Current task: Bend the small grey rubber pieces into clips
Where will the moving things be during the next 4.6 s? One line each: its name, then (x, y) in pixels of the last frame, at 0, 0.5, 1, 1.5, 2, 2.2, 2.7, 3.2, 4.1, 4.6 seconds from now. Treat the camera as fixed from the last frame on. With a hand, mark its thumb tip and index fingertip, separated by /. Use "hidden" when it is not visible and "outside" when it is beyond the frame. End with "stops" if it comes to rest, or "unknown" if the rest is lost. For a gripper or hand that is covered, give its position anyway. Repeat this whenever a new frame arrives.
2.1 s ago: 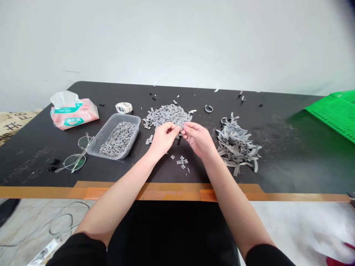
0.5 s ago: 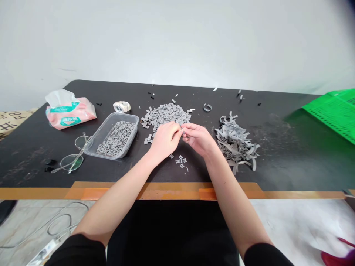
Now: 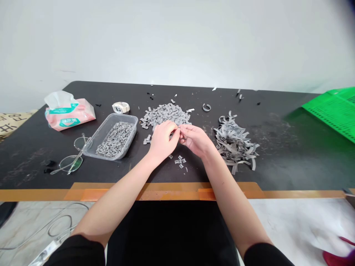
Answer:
left hand: (178, 130)/(176, 137) (179, 129)/(177, 134) (180, 131)/(180, 134) (180, 128)/(179, 131) (183, 130)/(182, 128) (181, 130)/(181, 129) (181, 130)/(176, 131) (181, 124)/(176, 127) (181, 132)/(181, 134) (179, 133)/(179, 136)
right hand: (178, 129)/(178, 131) (179, 126)/(181, 131) (177, 132)/(182, 135) (180, 130)/(183, 136) (184, 126)/(187, 131) (180, 128)/(183, 133) (177, 128)/(180, 133) (180, 125)/(179, 126) stops

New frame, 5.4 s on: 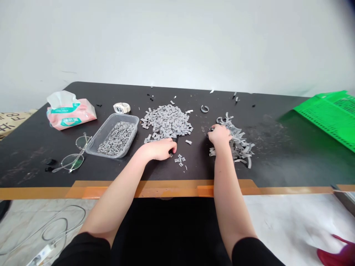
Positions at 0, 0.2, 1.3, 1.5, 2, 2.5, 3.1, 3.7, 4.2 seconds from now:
small grey rubber strip: (211, 130) (207, 131) (180, 131) stops
small grey buckle piece: (171, 155) (172, 154) (178, 132) (178, 132) (179, 130) hidden hidden hidden hidden
left hand: (168, 156)/(174, 157) (167, 153)/(172, 155) (175, 131)/(180, 130) (176, 132)/(180, 130) (178, 131)/(179, 130) (177, 131)/(177, 132) (181, 130)/(181, 128) (179, 134)/(181, 134) (179, 132)/(181, 130)
right hand: (209, 132)/(208, 128) (209, 131)/(207, 131) (180, 132)/(182, 129) (178, 133)/(180, 130) (179, 132)/(179, 131) (179, 132)/(179, 129) (180, 130)/(180, 130) (179, 134)/(181, 131) (182, 129)/(183, 128)

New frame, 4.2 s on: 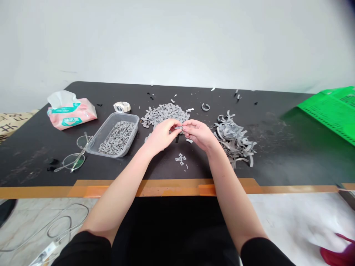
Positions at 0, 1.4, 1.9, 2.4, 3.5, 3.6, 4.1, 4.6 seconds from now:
left hand: (180, 130)/(182, 129) (182, 130)/(182, 126) (180, 133)/(183, 133) (176, 132)/(179, 134) (178, 127)/(177, 122) (179, 125)/(178, 120) (181, 127)/(179, 121) (180, 129)/(181, 122)
right hand: (182, 128)/(184, 126) (181, 123)/(184, 126) (179, 125)/(183, 128) (179, 128)/(178, 128) (176, 130)/(176, 126) (175, 128)/(174, 127) (185, 121)/(183, 123) (181, 126)/(184, 125)

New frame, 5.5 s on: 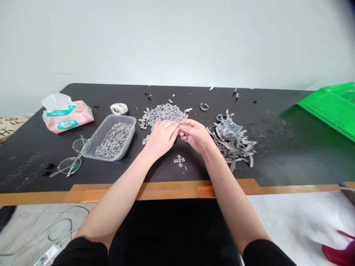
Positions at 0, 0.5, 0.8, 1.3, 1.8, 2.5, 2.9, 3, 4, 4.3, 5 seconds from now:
small grey rubber strip: (179, 126) (179, 128) (178, 128) (190, 124) (186, 123) (179, 129) (179, 127) (180, 127) (178, 127) (178, 129) (179, 124)
right hand: (179, 127)/(181, 125) (177, 127)/(178, 126) (177, 125)/(179, 126) (190, 116)/(192, 119) (185, 120)/(186, 123) (178, 130)/(178, 131) (180, 126)/(180, 130) (179, 125)/(182, 129) (179, 127)/(179, 129) (178, 128)/(179, 132) (183, 127)/(180, 122)

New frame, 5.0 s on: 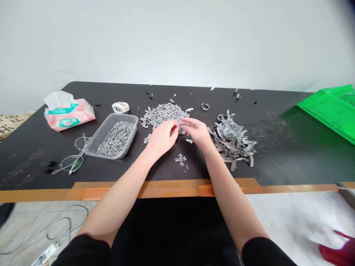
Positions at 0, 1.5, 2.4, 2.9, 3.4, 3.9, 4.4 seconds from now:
left hand: (178, 131)/(180, 132) (177, 126)/(177, 126) (179, 130)/(183, 129) (179, 132)/(182, 129) (181, 128)/(180, 125) (181, 126)/(180, 123) (184, 129)/(182, 125)
right hand: (184, 126)/(182, 121) (181, 125)/(182, 126) (180, 127)/(186, 133) (178, 120)/(180, 125) (182, 122)/(182, 122) (185, 122)/(183, 126) (181, 125)/(184, 127)

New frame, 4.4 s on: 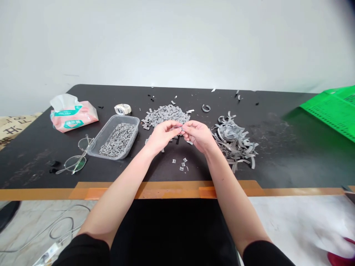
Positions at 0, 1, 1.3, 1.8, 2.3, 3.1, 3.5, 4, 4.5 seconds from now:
left hand: (184, 130)/(182, 127) (183, 130)/(180, 127) (184, 130)/(183, 131) (180, 126)/(179, 128) (180, 129)/(180, 132) (181, 130)/(178, 131) (182, 133)/(179, 132) (175, 127)/(174, 130) (178, 124)/(176, 130)

